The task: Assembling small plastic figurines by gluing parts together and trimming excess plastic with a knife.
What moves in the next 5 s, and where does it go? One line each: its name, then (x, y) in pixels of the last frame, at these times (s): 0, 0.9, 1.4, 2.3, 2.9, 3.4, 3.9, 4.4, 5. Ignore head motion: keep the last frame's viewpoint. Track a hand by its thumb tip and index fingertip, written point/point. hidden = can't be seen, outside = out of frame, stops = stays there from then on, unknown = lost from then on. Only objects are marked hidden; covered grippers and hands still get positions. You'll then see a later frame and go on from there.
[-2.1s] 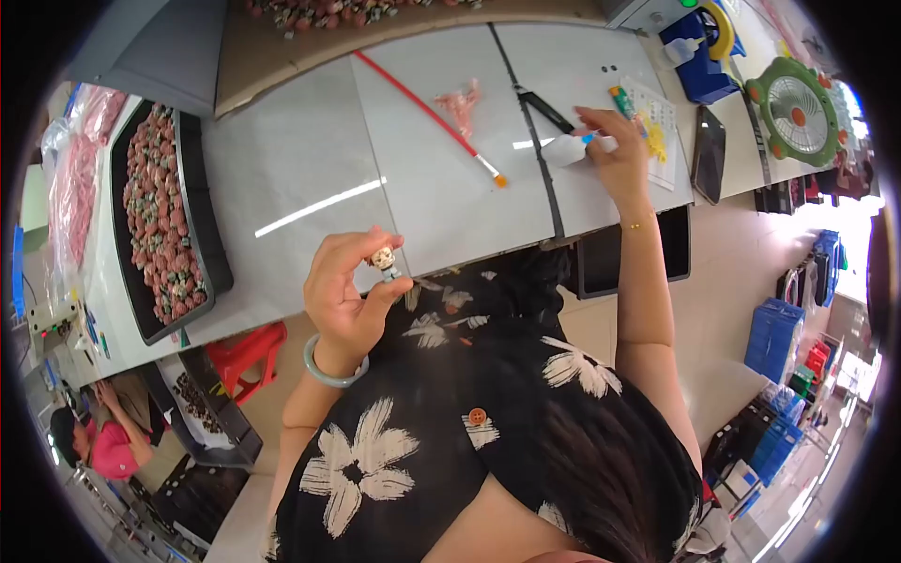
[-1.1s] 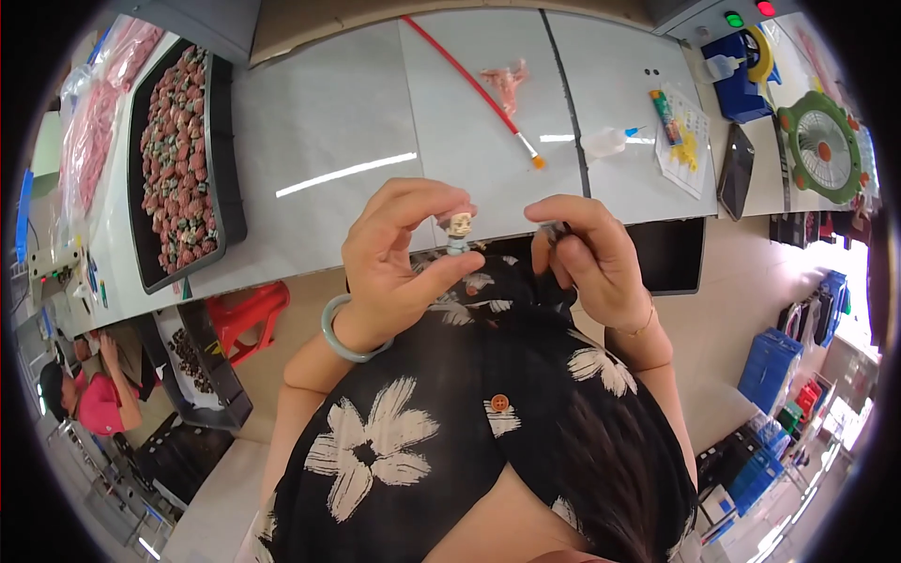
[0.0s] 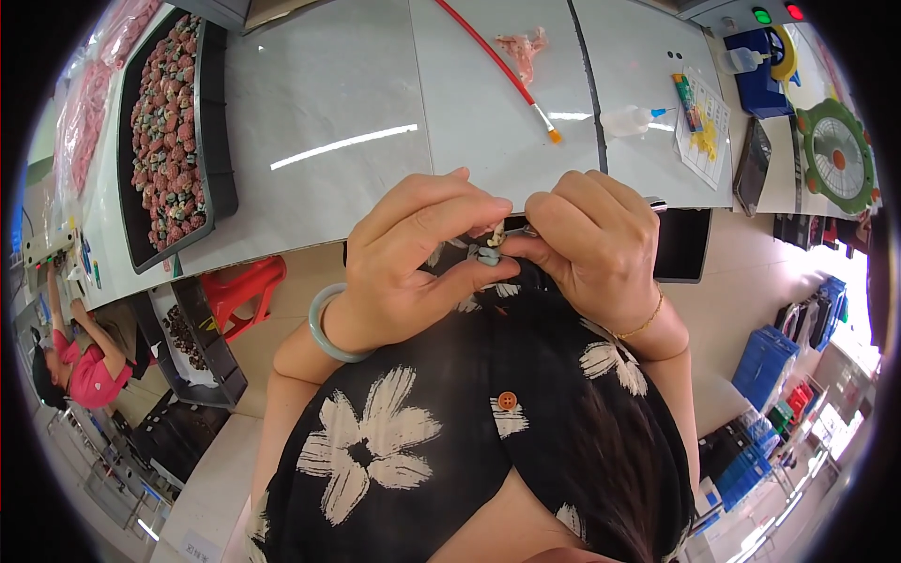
black utility knife: (527, 225) (524, 225) (525, 230) (528, 232) (527, 228) (525, 227) (558, 141) (493, 128) (508, 132)
small pink-haired figurine: (490, 239) (490, 242) (490, 249) (493, 256) (492, 248) (491, 246) (472, 236) (457, 215) (415, 181)
left hand: (507, 264)/(506, 204) (504, 261)/(502, 204) (506, 268)/(501, 214) (506, 272)/(507, 224) (503, 265)/(503, 216) (503, 262)/(502, 216) (483, 273)/(472, 200) (478, 247)/(465, 178) (356, 184)/(447, 150)
right hand: (502, 235)/(554, 230) (498, 240)/(546, 221) (498, 244)/(547, 237) (505, 251)/(545, 236) (502, 243)/(541, 226) (498, 246)/(537, 226) (542, 160)/(535, 131) (487, 151)/(464, 111) (481, 142)/(466, 112)

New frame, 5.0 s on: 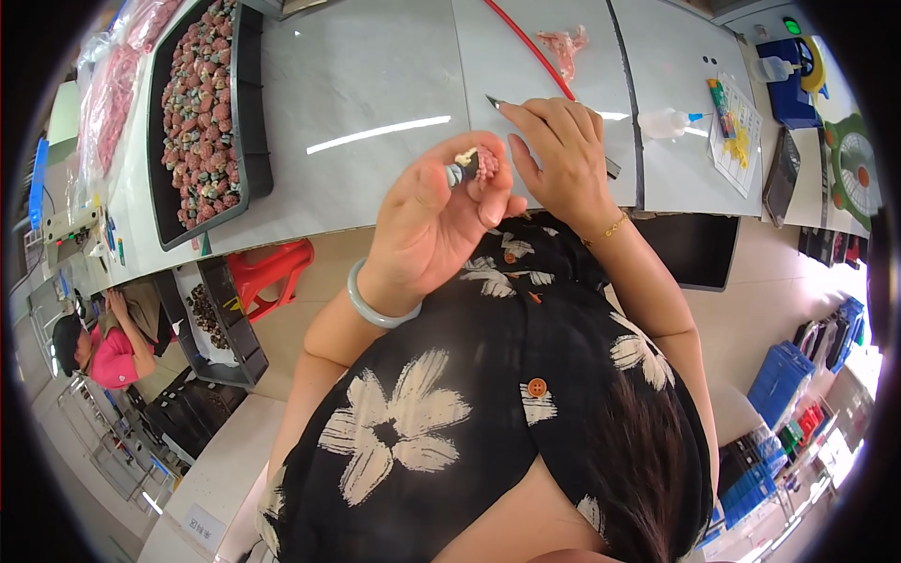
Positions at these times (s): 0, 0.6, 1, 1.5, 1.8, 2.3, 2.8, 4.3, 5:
black utility knife: (542, 129) (555, 127) (753, 201) (735, 115) (724, 119) stops
small pink-haired figurine: (472, 166) (436, 116) (578, 112) (659, 166) (660, 146) (681, 134) (681, 120) (483, 336) (466, 235)
left hand: (418, 164)/(499, 140) (393, 114)/(454, 99) (548, 96)/(580, 94) (646, 157)/(658, 152) (648, 138)/(655, 135) (673, 125)/(680, 129) (672, 102)/(679, 112) (447, 344)/(499, 302) (433, 240)/(489, 205)
right hand: (521, 137)/(509, 107) (622, 138)/(626, 112) (858, 225)/(852, 192) (831, 194)/(840, 160) unknown

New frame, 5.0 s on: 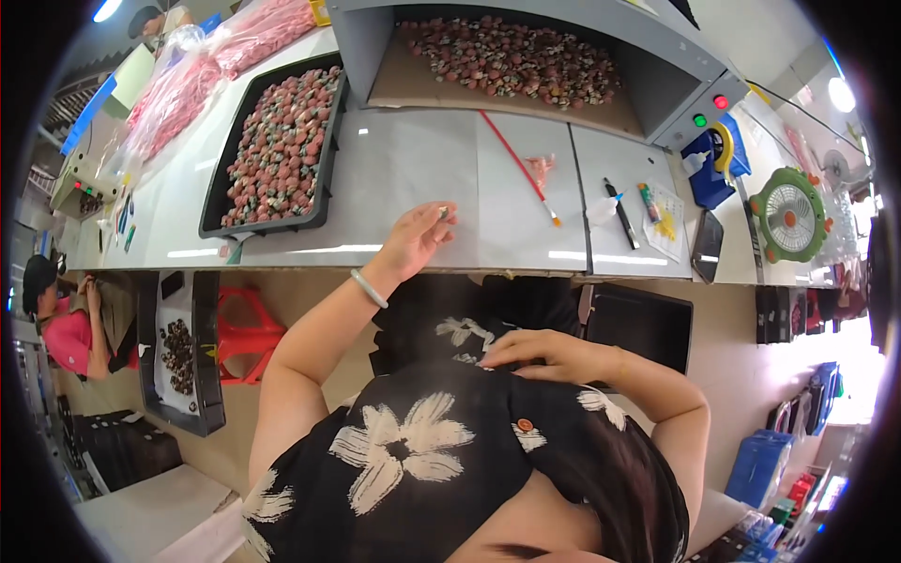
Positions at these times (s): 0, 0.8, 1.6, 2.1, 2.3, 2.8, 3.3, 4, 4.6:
small pink-haired figurine: (445, 214) (452, 198) (454, 195) (448, 194) (451, 192) (514, 183) (496, 157) hidden hidden
left hand: (435, 208)/(454, 209) (439, 192)/(459, 193) (444, 186)/(461, 188) (434, 188)/(454, 191) (438, 186)/(458, 186) (525, 196)/(516, 168) (504, 165)/(497, 147) (510, 48)/(510, 35) (529, 25)/(527, 22)
right hand: (518, 377)/(493, 366) (514, 310)/(511, 306) (533, 305)/(533, 316) (564, 318)/(568, 321) (566, 300)/(568, 307) (529, 209)/(535, 215) (530, 205)/(534, 208) (563, 188)/(576, 196) (581, 195)/(593, 203)

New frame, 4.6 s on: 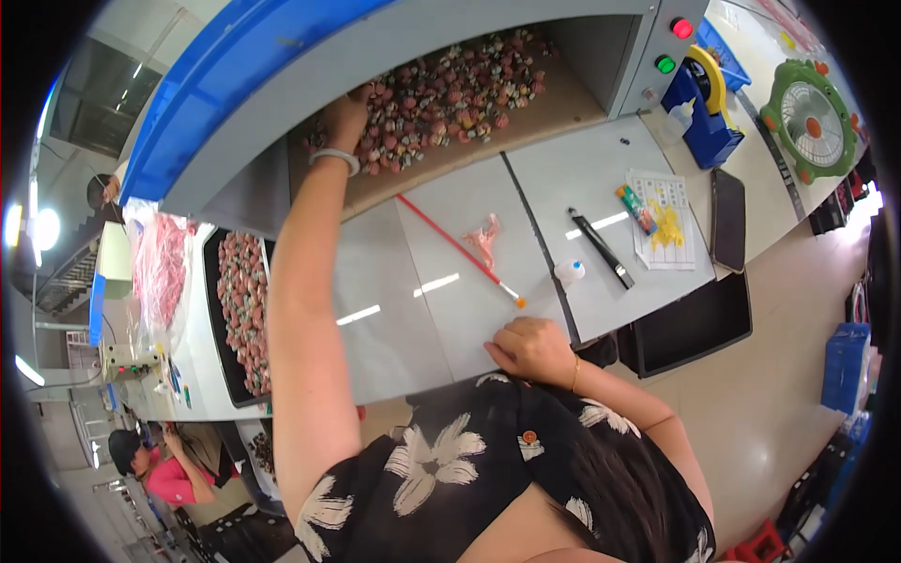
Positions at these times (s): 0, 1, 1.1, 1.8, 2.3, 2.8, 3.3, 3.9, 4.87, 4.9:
small pink-haired figurine: hidden (392, 362) (383, 371) (359, 373) (393, 399) (405, 406) (413, 393) (411, 403) (396, 417) (397, 418)
small yellow tape scrap: hidden (402, 368) (391, 378) (356, 376) (381, 391) (409, 406) (520, 377) hidden hidden hidden
left hand: (372, 87)/(370, 82) (379, 370)/(386, 345) (371, 379)/(378, 354) (347, 383)/(357, 365) (386, 392)/(391, 382) (417, 423)/(404, 390) (418, 401)/(422, 378) (416, 408)/(411, 392) (406, 426)/(404, 411) (407, 426)/(405, 411)
right hand: (492, 345)/(511, 347) (410, 383)/(405, 367) (404, 391)/(395, 376) (378, 260)/(373, 245) (400, 400)/(392, 394) (411, 402)/(410, 397) (517, 371)/(519, 368) (607, 271)/(620, 264) (530, 327)/(546, 310) (526, 323)/(544, 302)

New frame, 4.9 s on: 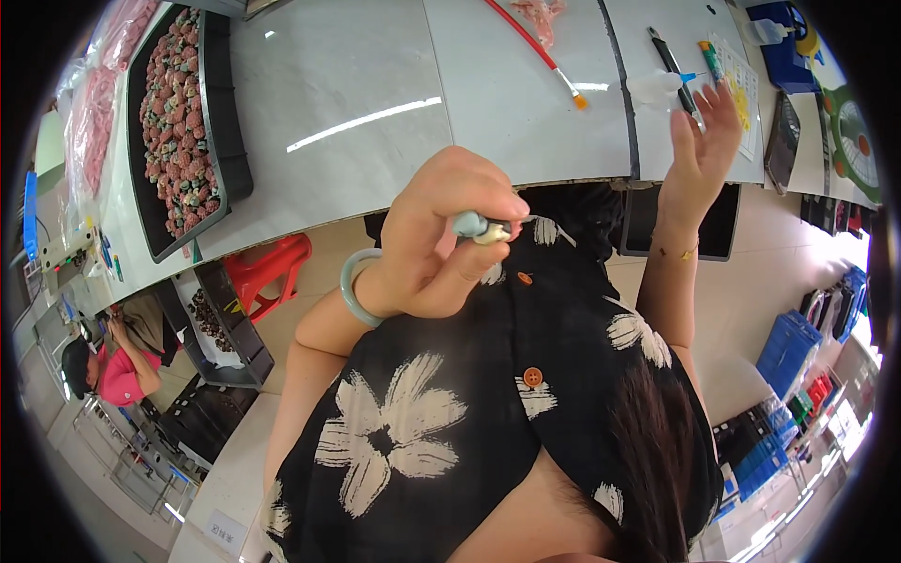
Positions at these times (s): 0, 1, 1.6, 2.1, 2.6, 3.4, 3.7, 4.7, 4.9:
glue bottle with blue nozzle: (655, 87) (650, 134) (612, 160) (614, 178) (634, 197) (630, 197) (638, 201) (637, 201) (631, 188)
small pink-haired figurine: (486, 228) (496, 199) (489, 207) (492, 223) (493, 220) (495, 218) (495, 215) (496, 203) (496, 201)
left hand: (510, 253)/(519, 208) (504, 212)/(501, 180) (496, 214)/(492, 192) (500, 225)/(501, 196) (516, 226)/(521, 186) (519, 220)/(517, 182) (517, 217)/(516, 180) unknown
right hand: (687, 114)/(717, 98) (630, 136)/(632, 106) (578, 179)/(581, 136) (575, 192)/(592, 148) (612, 188)/(620, 158) (618, 188)/(623, 169) (636, 202)/(622, 167) (624, 192)/(622, 176) (629, 179)/(622, 158)

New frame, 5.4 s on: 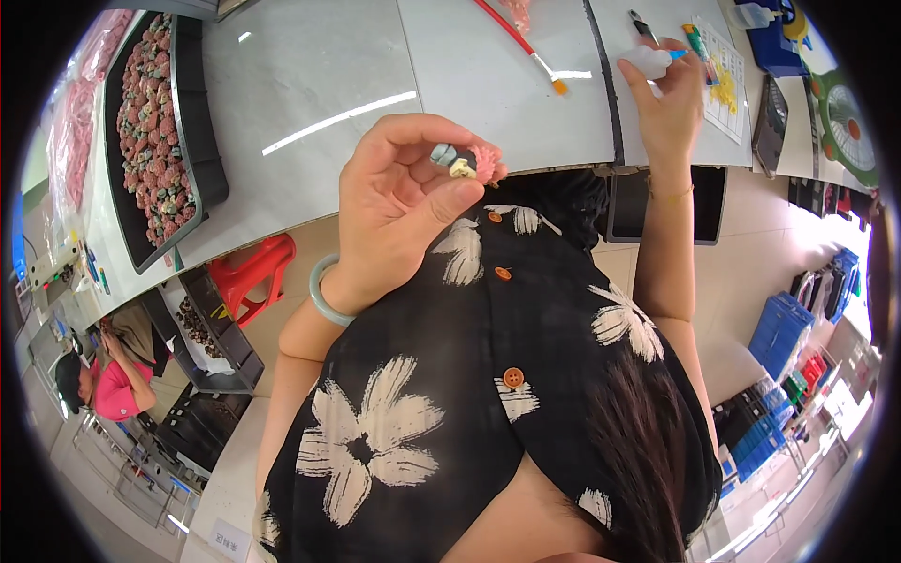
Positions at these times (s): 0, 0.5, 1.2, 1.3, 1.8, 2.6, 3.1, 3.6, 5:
glue bottle with blue nozzle: (650, 61) (637, 70) (637, 70) (637, 70) (637, 70) (637, 70) (637, 70) (634, 65) (626, 201)
small pink-haired figurine: (466, 162) (514, 174) (498, 204) (498, 204) (502, 200) (507, 211) (495, 232) (465, 247) (501, 248)
left hand: (476, 185)/(468, 126) (510, 192)/(518, 141) (490, 218)/(503, 182) (491, 220)/(504, 184) (495, 220)/(498, 178) (527, 228)/(522, 167) (516, 233)/(481, 208) (493, 242)/(452, 224) (522, 247)/(479, 218)
right hand: (639, 63)/(663, 53) (535, 184)/(530, 168) (511, 212)/(524, 201) (512, 213)/(525, 202) (515, 223)/(521, 193) (518, 218)/(518, 189) (527, 212)/(544, 179) (612, 72)/(648, 48) (619, 196)/(606, 162)

